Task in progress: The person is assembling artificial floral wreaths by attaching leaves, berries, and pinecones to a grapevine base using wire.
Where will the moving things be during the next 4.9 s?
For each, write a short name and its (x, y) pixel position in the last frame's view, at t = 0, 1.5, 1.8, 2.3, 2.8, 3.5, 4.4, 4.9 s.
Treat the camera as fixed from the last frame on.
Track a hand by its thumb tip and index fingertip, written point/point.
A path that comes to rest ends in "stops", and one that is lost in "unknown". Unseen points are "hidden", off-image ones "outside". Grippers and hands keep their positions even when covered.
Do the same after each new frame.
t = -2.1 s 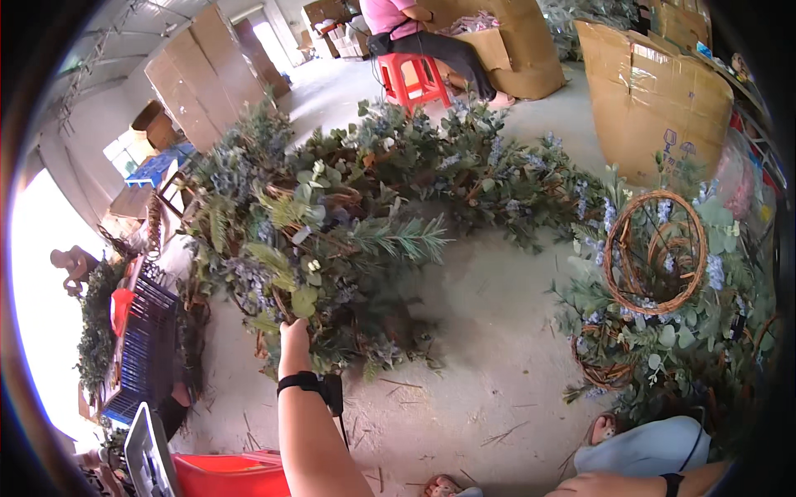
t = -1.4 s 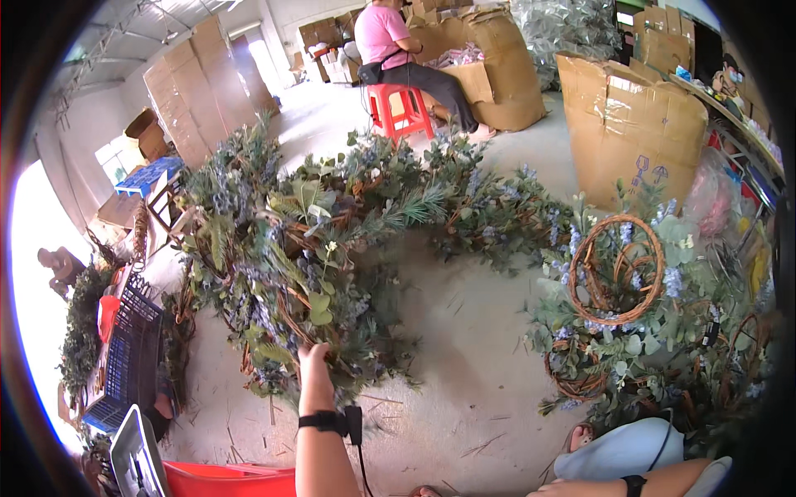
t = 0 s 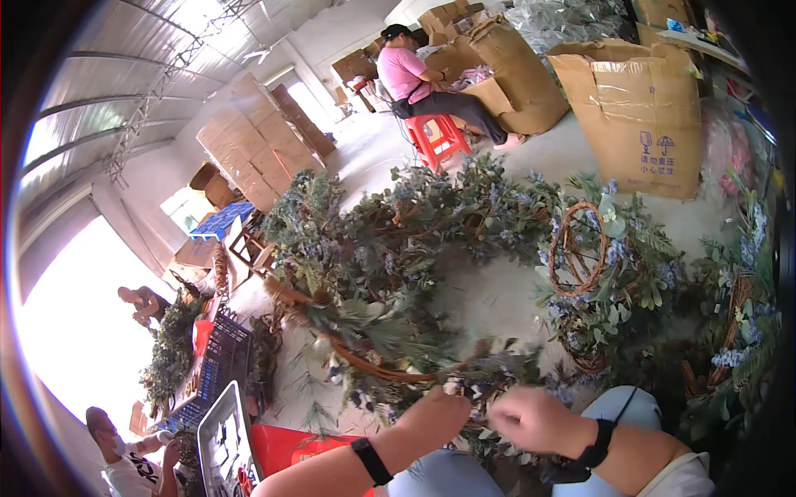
grapevine wreath with pine sprigs, blue berries and pinecones: (392, 354) (461, 360) (469, 364) (456, 354) (448, 355) (428, 369) (413, 367) (402, 375)
left hand: (451, 421)/(452, 414) (427, 389)/(429, 380) (446, 380)/(446, 377) (437, 375)/(436, 368) (425, 382)/(421, 376) (415, 383)/(411, 382) (392, 378)/(390, 370) (371, 392)/(365, 390)
right hand: (498, 422)/(498, 419) (495, 382)/(499, 364) (499, 385)/(505, 365) (490, 365)/(498, 348) (488, 372)/(491, 356) (473, 377)/(473, 364) (450, 381)/(456, 365) (438, 390)/(445, 378)

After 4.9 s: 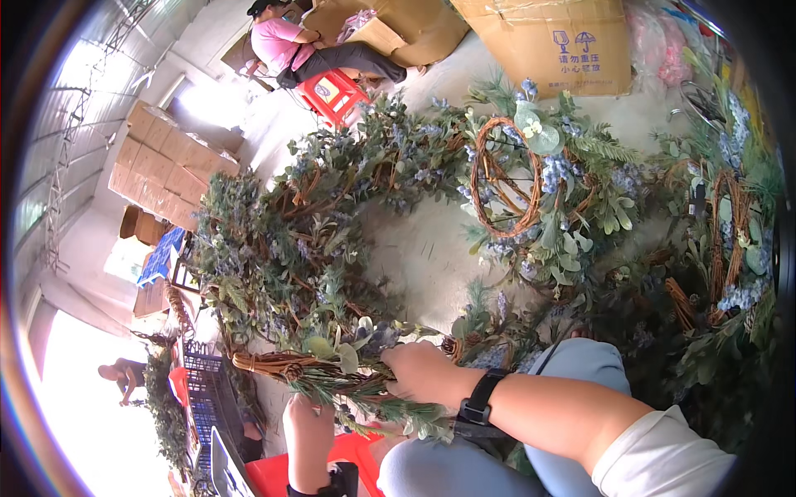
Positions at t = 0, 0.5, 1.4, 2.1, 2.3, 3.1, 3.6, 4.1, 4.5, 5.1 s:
grapevine wreath with pine sprigs, blue berries and pinecones: (346, 379) (343, 383) (347, 400) (360, 419) (359, 403) (362, 411) stops
small green fir sprig: hidden hidden hidden (372, 470) (329, 480) (364, 462) (365, 467) (368, 466) stops
left hand: (322, 407)/(316, 406) (339, 410)/(331, 403) (327, 442)/(327, 433) (359, 451)/(363, 453) (299, 450)/(312, 456) (346, 453)/(351, 445) (347, 451)/(350, 455) (348, 447)/(349, 458) (347, 447)/(350, 456) (347, 447)/(350, 450)
right hand: (391, 385)/(395, 368) (393, 383)/(396, 369) (397, 399)/(396, 382) (408, 412)/(408, 391) (406, 403)/(408, 383) (408, 412)/(409, 389) stops

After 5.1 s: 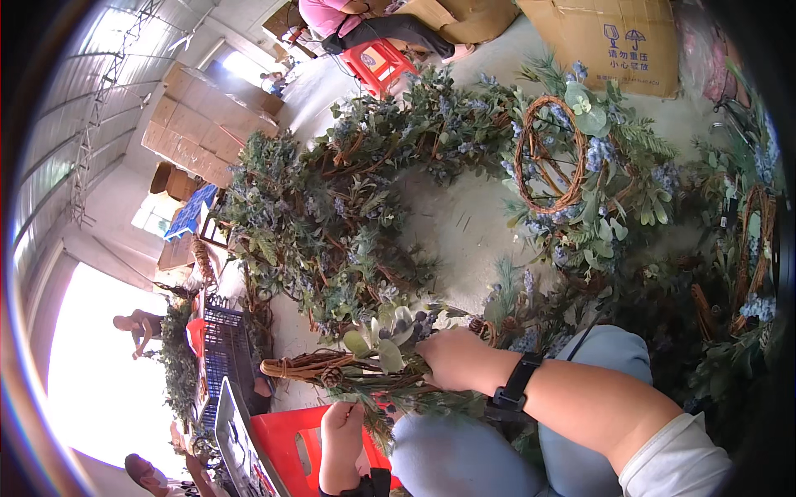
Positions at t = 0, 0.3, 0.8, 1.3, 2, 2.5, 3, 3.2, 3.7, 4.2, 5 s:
grapevine wreath with pine sprigs, blue berries and pinecones: (379, 370) (378, 379) (380, 371) (406, 333) (407, 300) (425, 309) (400, 300) (384, 316) (384, 321) (381, 325) (393, 338)
small green fir sprig: (378, 427) (386, 420) (385, 412) hidden hidden hidden hidden hidden hidden hidden hidden
left hand: (358, 408)/(360, 411) (369, 401)/(377, 401) (359, 388)/(376, 374) (360, 342)/(376, 330) (406, 365)/(397, 346) (436, 330)/(412, 315) (430, 339)/(389, 305) (405, 329)/(392, 315) (402, 340)/(382, 326) (396, 349)/(343, 330) (412, 364)/(370, 331)
right hand: (429, 377)/(430, 358) (431, 384)/(431, 366) (434, 379)/(435, 358) (445, 356)/(454, 329) (435, 333)/(436, 307) (453, 372)/(461, 350) (439, 348)/(420, 303) (425, 387)/(402, 349) (416, 336)/(409, 321) (422, 336)/(417, 328) (426, 349)/(430, 342)

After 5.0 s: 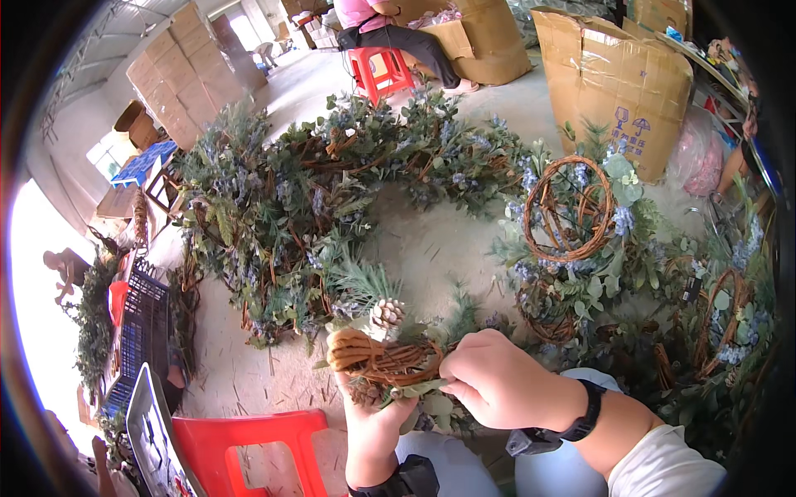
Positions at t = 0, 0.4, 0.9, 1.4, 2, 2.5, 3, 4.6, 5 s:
grapevine wreath with pine sprigs, blue berries and pinecones: (398, 363) (409, 357) (392, 346) (402, 343) (394, 394) (401, 347) (415, 328) (273, 352) (303, 307)
left hand: (412, 394)/(356, 348) (422, 391)/(369, 343) (401, 365)/(363, 336) (358, 369)/(350, 344) (343, 418)/(363, 391) (320, 395)/(318, 381) (459, 385)/(436, 355) (328, 400)/(345, 384) (345, 382)/(349, 362)
right hand: (447, 380)/(455, 373) (454, 343)/(452, 349) (446, 379)/(441, 331) (493, 280)/(489, 281) (467, 351)/(447, 336) (440, 350)/(438, 327) (443, 342)/(434, 326) (421, 417)/(428, 389) (433, 379)/(433, 369)

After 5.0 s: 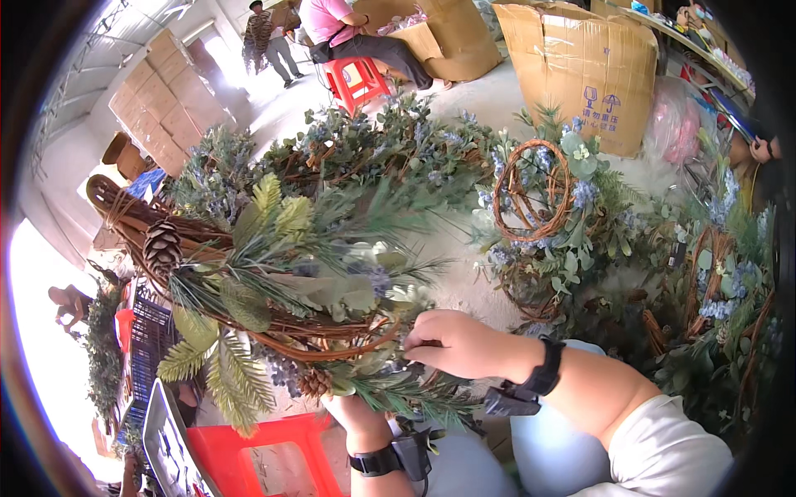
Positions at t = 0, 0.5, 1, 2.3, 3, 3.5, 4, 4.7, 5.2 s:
grapevine wreath with pine sprigs, blue berries and pinecones: (292, 304) (293, 320) (301, 313) (324, 281) (304, 317) (290, 354) (356, 232) (283, 250) (300, 246)
left hand: (336, 370)/(339, 353) (337, 365)/(351, 346) (338, 369)/(361, 349) (365, 351)/(365, 339) (321, 371)/(335, 355) (307, 360)/(334, 350) (377, 366)/(379, 355) (361, 372)/(366, 345) (352, 359)/(363, 344)
right hand: (410, 357)/(411, 349) (417, 362)/(420, 362) (469, 297)/(423, 316) (435, 339)/(422, 334) (456, 286)/(454, 284) (440, 374)/(415, 347) (445, 295)/(454, 285) (461, 343)/(454, 325) (446, 255)/(444, 245)

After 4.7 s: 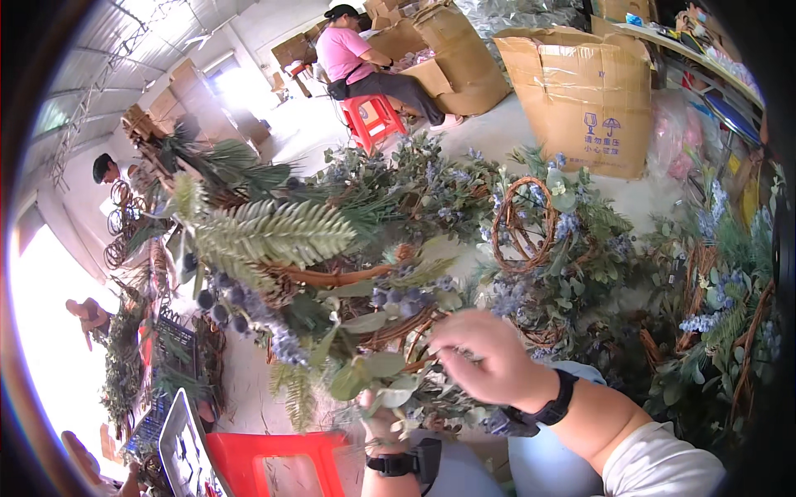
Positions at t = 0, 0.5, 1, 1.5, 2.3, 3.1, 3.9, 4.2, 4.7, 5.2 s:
grapevine wreath with pine sprigs, blue berries and pinecones: (305, 280) (319, 277) (309, 291) (371, 267) (346, 264) (332, 267) (327, 281) (332, 281) (324, 288) (356, 270)
left hand: (369, 384)/(374, 363) (362, 374)/(373, 362) (373, 378)/(377, 361) (393, 384)/(385, 363) (380, 376)/(388, 355) (377, 377)/(383, 353) (369, 364)/(367, 347) (371, 366)/(371, 348) (365, 364)/(380, 355) (368, 360)/(381, 344)
right hand: (444, 356)/(437, 341) (432, 285)/(431, 277) (416, 290)/(424, 290) (472, 311)/(467, 298) (494, 223)/(448, 196) (443, 272)/(436, 258) (439, 387)/(440, 368) (435, 386)/(434, 373) (434, 370)/(435, 364) (510, 353)/(505, 347)

